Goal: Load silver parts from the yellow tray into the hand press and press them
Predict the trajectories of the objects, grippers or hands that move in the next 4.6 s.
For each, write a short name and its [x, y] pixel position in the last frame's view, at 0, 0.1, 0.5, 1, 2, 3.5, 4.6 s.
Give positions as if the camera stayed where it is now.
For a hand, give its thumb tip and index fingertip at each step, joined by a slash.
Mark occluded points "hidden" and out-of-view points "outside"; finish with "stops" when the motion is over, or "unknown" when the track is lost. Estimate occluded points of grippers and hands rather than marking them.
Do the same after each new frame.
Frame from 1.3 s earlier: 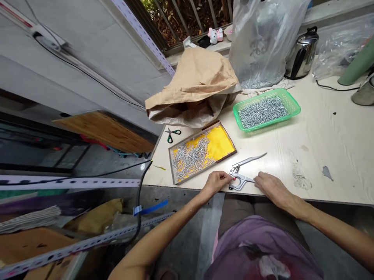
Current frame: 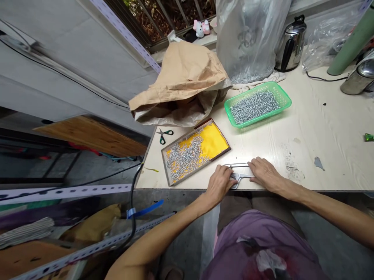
silver hand press pliers: [240, 173] [245, 172] [250, 173] [250, 172] [236, 163] [237, 166] [237, 167]
left hand: [236, 179]/[234, 173] [243, 181]/[243, 168] [251, 180]/[251, 169] [252, 178]/[253, 168] [256, 178]/[259, 173] [199, 150]/[200, 153] [231, 175]/[227, 177]
right hand: [251, 178]/[249, 168] [251, 180]/[249, 167] [256, 177]/[253, 170] [254, 177]/[251, 165] [253, 144]/[253, 147] [250, 173]/[249, 175] [252, 172]/[250, 175]

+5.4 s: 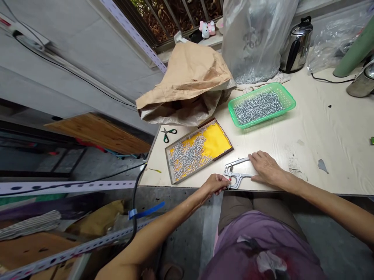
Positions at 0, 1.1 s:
silver hand press pliers: [238, 172] [250, 169]
left hand: [233, 181]/[226, 186] [252, 175]/[252, 166]
right hand: [252, 176]/[248, 159] [255, 173]/[253, 165]

